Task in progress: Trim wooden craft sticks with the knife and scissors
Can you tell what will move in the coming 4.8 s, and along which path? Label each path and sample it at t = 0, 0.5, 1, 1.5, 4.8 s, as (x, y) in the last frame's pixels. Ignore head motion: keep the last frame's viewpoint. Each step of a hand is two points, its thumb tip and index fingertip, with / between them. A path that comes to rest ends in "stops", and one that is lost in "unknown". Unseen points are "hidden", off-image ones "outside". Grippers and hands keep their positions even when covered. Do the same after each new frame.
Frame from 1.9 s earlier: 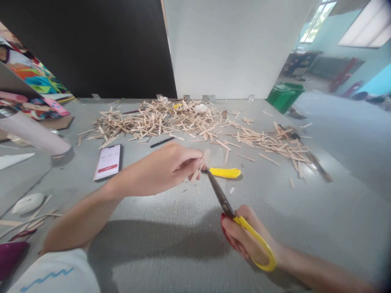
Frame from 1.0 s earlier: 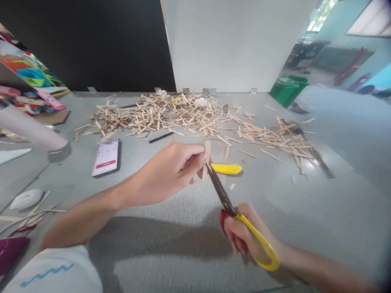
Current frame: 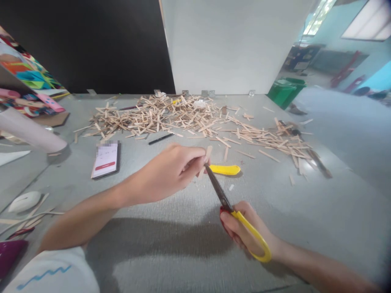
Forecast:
right hand: (213, 213)/(234, 238) (213, 223)/(239, 249) (217, 222)/(232, 242) (214, 218)/(235, 240) (216, 218)/(240, 244)

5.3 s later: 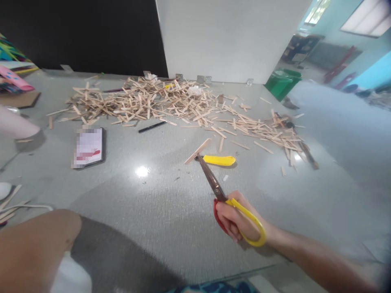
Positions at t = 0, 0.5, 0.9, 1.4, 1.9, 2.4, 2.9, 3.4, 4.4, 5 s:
right hand: (211, 210)/(233, 232) (211, 203)/(234, 231) (212, 205)/(235, 234) (219, 207)/(227, 232) (214, 207)/(230, 234) (212, 209)/(229, 227) (211, 208)/(229, 227) (207, 208)/(230, 237) (213, 209)/(226, 232) (215, 205)/(230, 231)

